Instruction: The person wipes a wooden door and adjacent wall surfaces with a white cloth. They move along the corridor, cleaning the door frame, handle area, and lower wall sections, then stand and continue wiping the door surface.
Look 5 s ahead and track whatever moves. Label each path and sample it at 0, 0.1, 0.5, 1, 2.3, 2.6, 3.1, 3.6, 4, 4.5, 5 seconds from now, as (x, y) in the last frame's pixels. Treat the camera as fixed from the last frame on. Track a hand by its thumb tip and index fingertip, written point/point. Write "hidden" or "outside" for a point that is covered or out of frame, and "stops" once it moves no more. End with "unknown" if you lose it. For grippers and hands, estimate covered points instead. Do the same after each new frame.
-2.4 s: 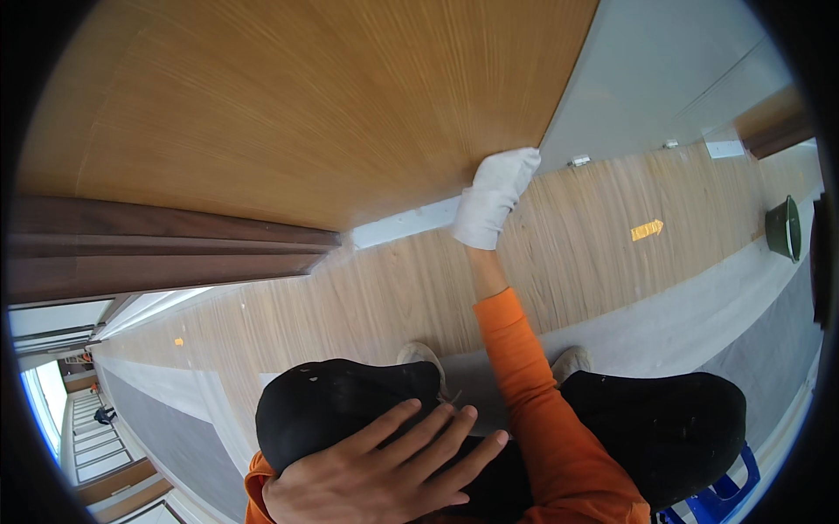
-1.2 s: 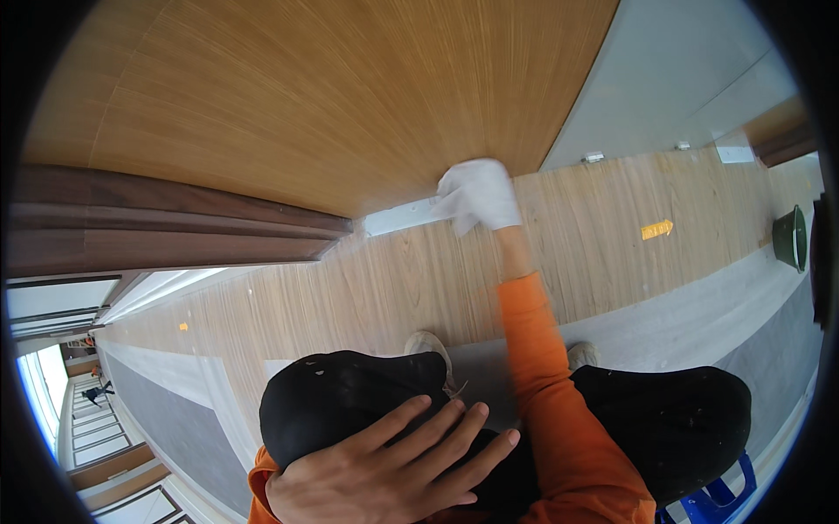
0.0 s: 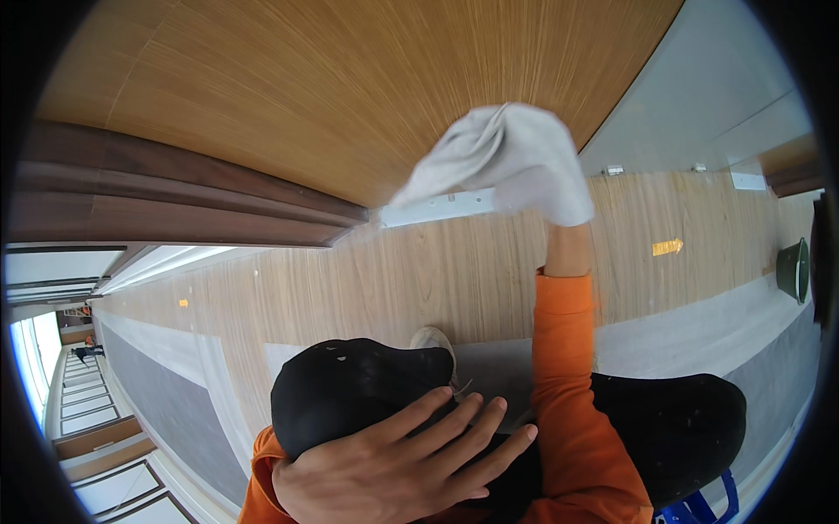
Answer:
white cloth: (505, 157) (498, 179) (496, 170) (495, 174) (498, 173) (496, 178) (510, 182) (495, 141) (488, 216) (469, 209) (408, 219)
left hand: (492, 493)/(530, 432) (490, 493)/(532, 434) (489, 497)/(528, 436) (482, 496)/(522, 435) (485, 502)/(533, 446) (489, 503)/(530, 445) (477, 510)/(526, 463) (458, 489)/(512, 459) (435, 502)/(499, 476) (429, 510)/(447, 472) (461, 517)/(467, 475)
right hand: (488, 164)/(484, 129) (475, 164)/(472, 160) (473, 156)/(469, 153) (463, 152)/(454, 150) (473, 149)/(465, 148) (471, 147)/(465, 144) (486, 161)/(483, 163) (497, 93)/(488, 79) (503, 191)/(502, 190) (456, 205)/(456, 204) (378, 210)/(381, 211)

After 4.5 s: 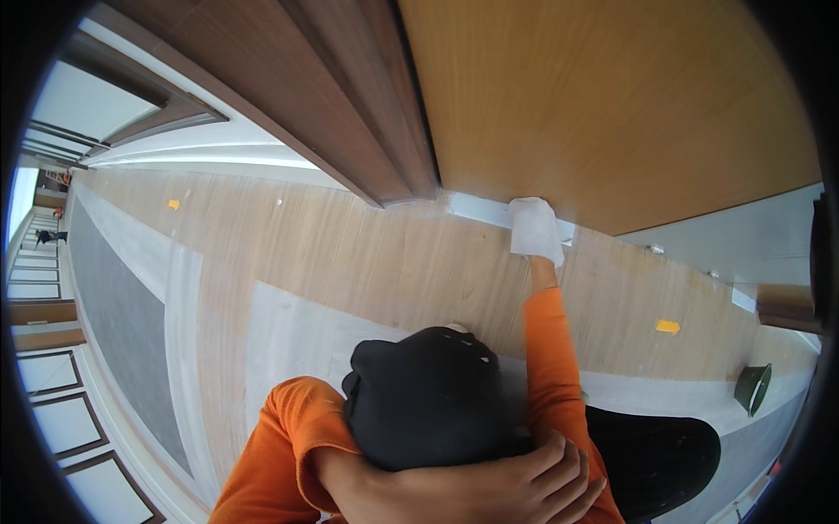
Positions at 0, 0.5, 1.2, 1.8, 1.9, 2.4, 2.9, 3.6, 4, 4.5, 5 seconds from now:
white cloth: (535, 229) (478, 213) (478, 213) (554, 217) (531, 220) (557, 148) (477, 192) (438, 208) (443, 217) (428, 216) (444, 221)
left hand: (519, 511)/(547, 472) (570, 512)/(579, 473) (491, 468)/(556, 449) (501, 489)/(541, 427) (508, 492)/(556, 435) (499, 481)/(559, 433) (505, 472)/(575, 432) (478, 477)/(560, 444) (470, 461)/(553, 440) (474, 477)/(550, 446) (480, 487)/(554, 454)
right hand: (526, 220)/(525, 219) (454, 192)/(452, 193) (456, 209)/(463, 212) (526, 199)/(513, 202) (507, 205)/(497, 211) (547, 168)/(555, 136) (451, 186)/(457, 185) (451, 171)/(454, 174) (424, 204)/(433, 197) (440, 189)/(445, 195) (424, 206)/(433, 210)

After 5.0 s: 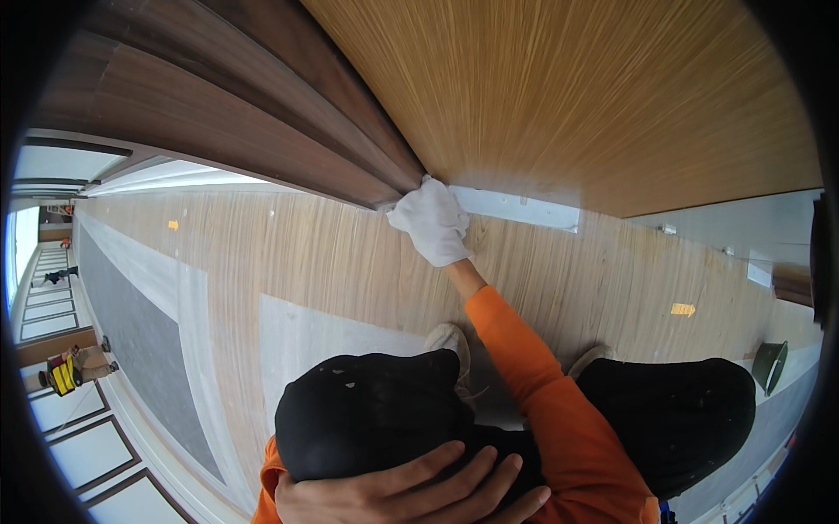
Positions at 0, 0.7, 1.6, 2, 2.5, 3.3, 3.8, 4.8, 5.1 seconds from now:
white cloth: (431, 220) (437, 218) (387, 199) (408, 212) (426, 207) (413, 200) (332, 124) (284, 27) (349, 102)
left hand: (461, 519)/(534, 491) (481, 519)/(544, 490) (466, 506)/(537, 480) (453, 514)/(535, 492) (476, 516)/(550, 486) (483, 518)/(557, 492) outside/(580, 496) outside/(569, 521) outside/(561, 519)
right hand: (408, 208)/(419, 211) (405, 220)/(426, 210) (359, 182)/(358, 148) (401, 178)/(406, 172) (384, 178)/(381, 172) (390, 203)/(395, 188) (274, 90)/(277, 83) (240, 53)/(225, 40) (300, 84)/(307, 75)

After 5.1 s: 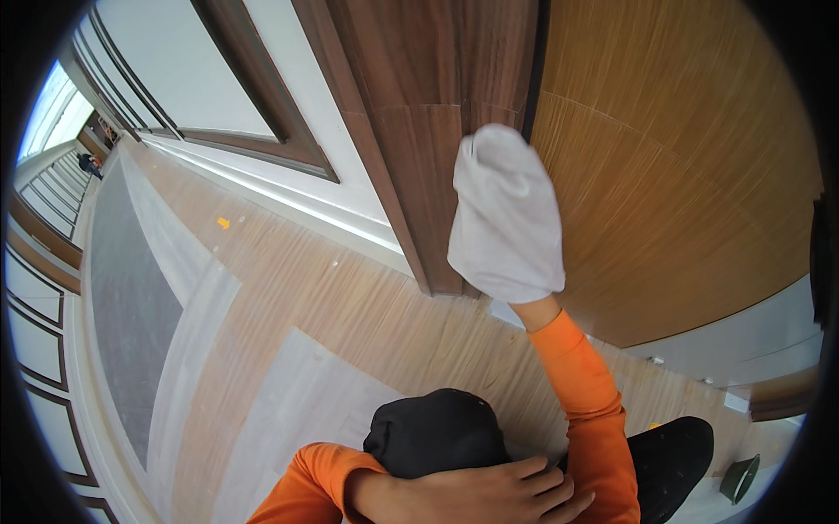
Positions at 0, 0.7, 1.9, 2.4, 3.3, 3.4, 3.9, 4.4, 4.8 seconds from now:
white cloth: (506, 216) (478, 338) (504, 333) (359, 214) (450, 282) (452, 292) (483, 161) (452, 290) (445, 291)
left hand: outside/(595, 492) outside/(613, 483) (447, 304)/(459, 299) (372, 220)/(362, 154) (463, 293)/(442, 272) (463, 302)/(445, 283) (475, 169)/(420, 110) (471, 297)/(455, 283) (451, 286)/(457, 282)
right hand: (483, 190)/(485, 186) (459, 323)/(462, 321) (499, 349)/(485, 331) (616, 364)/(610, 343) (607, 385)/(599, 367) (608, 386)/(600, 369) (603, 387)/(595, 371) (606, 395)/(598, 378) (610, 395)/(603, 377)

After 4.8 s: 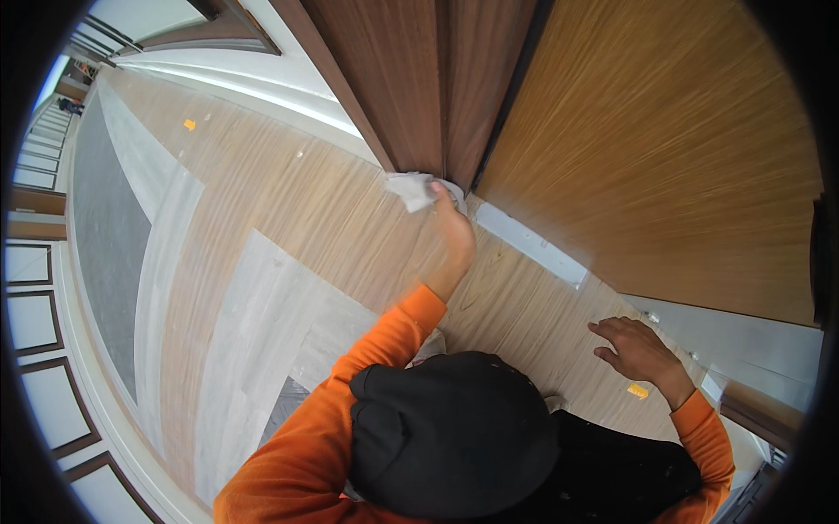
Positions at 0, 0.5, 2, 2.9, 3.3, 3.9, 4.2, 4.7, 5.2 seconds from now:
white cloth: (419, 190) (422, 203) (345, 144) hidden (240, 25) (310, 83) hidden hidden hidden
left hand: (426, 186)/(436, 180) (392, 189)/(403, 178) (406, 162)/(391, 134) unknown
right hand: (600, 352)/(595, 327) (600, 346)/(596, 322) (598, 332)/(596, 309) (593, 325)/(590, 302) (593, 330)/(589, 306) (577, 325)/(570, 294) (536, 355)/(517, 300) (517, 305)/(498, 268) (535, 310)/(516, 269)

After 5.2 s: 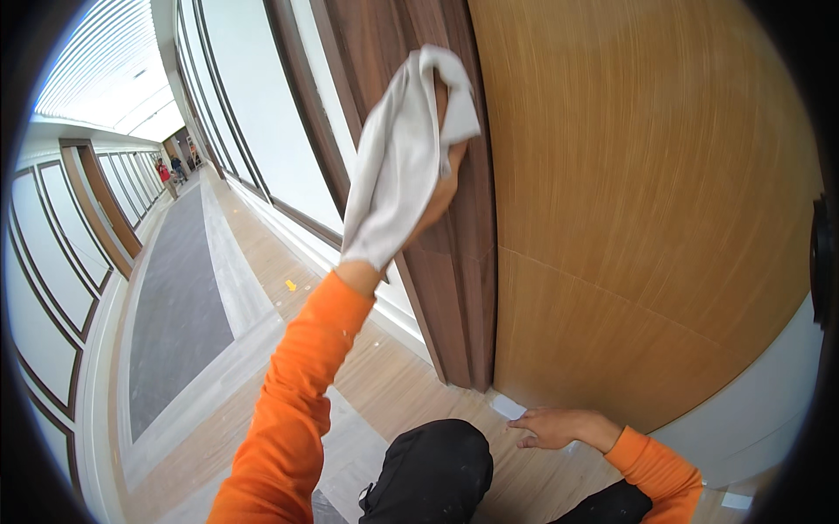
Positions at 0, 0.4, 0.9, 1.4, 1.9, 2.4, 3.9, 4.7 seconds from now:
white cloth: (404, 148) (381, 169) (350, 91) (336, 106) (384, 123) (448, 364) (385, 226) (485, 394)
left hand: (466, 135)/(442, 82) (411, 163)/(431, 104) (400, 80)/(432, 51) outside (418, 118)/(408, 79) (468, 362)/(470, 357) (404, 249)/(381, 222) (459, 390)/(469, 374)
right hand: (519, 446)/(511, 425) (521, 446)/(513, 425) (517, 440)/(509, 421) (520, 441)/(511, 422) (531, 447)/(523, 428) (533, 446)/(529, 425) (543, 448)/(540, 427) (524, 432)/(529, 386)

